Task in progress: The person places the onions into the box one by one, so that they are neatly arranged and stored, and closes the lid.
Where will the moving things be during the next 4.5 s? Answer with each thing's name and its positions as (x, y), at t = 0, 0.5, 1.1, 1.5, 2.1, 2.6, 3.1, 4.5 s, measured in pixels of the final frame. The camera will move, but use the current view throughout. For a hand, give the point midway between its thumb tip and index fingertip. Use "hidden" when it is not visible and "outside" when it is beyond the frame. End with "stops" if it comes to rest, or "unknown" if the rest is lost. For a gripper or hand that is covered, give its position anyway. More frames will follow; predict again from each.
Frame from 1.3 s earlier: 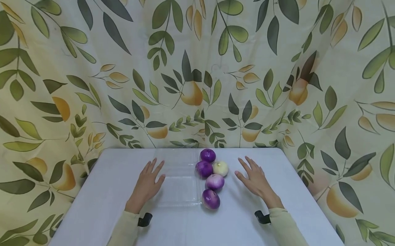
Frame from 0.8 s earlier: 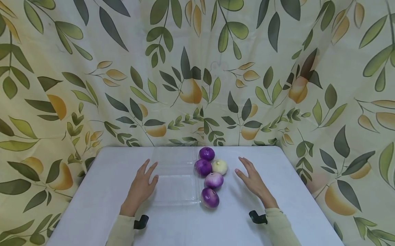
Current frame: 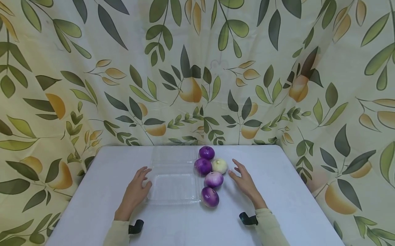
pale purple and white onion: (214, 180) (214, 180) (214, 180) (214, 180) (214, 180) (215, 179) (218, 174) (205, 174)
right hand: (237, 165) (237, 167) (233, 171) (229, 174) (223, 176) (225, 176) (228, 172) (215, 173)

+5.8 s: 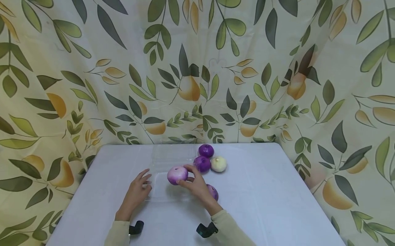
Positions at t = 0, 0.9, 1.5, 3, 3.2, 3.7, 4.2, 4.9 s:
pale purple and white onion: (178, 176) (165, 177) (164, 176) stops
right hand: (188, 172) (174, 173) (171, 173) (173, 166) (173, 164) (175, 163) (184, 165) (200, 167)

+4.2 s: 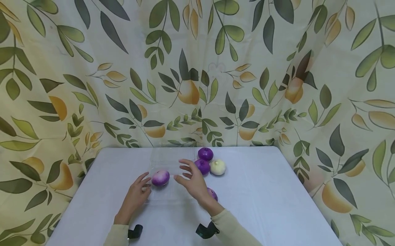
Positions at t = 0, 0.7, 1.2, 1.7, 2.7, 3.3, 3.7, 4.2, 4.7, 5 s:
right hand: (184, 168) (199, 170) (211, 171) (218, 177) (218, 190) (216, 192) stops

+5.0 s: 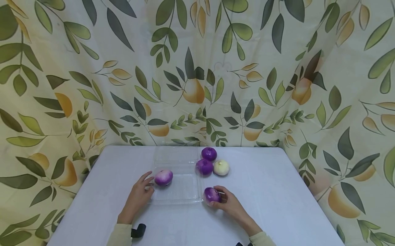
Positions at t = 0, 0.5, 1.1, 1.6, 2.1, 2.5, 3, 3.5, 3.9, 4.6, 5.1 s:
oval purple onion with a pale patch: (212, 196) (217, 194) (223, 182) (221, 182) (214, 181) (208, 179) (198, 178) (189, 179) (184, 181) (174, 184) (170, 188)
right hand: (219, 194) (225, 191) (231, 181) (228, 180) (223, 180) (217, 178) (207, 176) (198, 177) (192, 180) (182, 182) (178, 186)

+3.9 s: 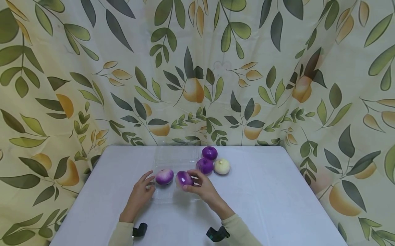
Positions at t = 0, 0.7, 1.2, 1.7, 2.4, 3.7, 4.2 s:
oval purple onion with a pale patch: (184, 180) (174, 184) (170, 187) (168, 188) (166, 190) (162, 191) (163, 191)
right hand: (193, 179) (182, 182) (178, 185) (176, 185) (175, 186) (174, 187) (176, 182)

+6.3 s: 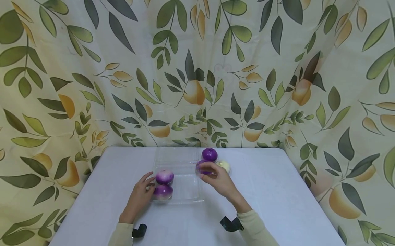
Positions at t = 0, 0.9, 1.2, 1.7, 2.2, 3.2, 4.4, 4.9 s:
right hand: (206, 171) (226, 165) (233, 164) (236, 165) (238, 165) (232, 162) (234, 163) (236, 160)

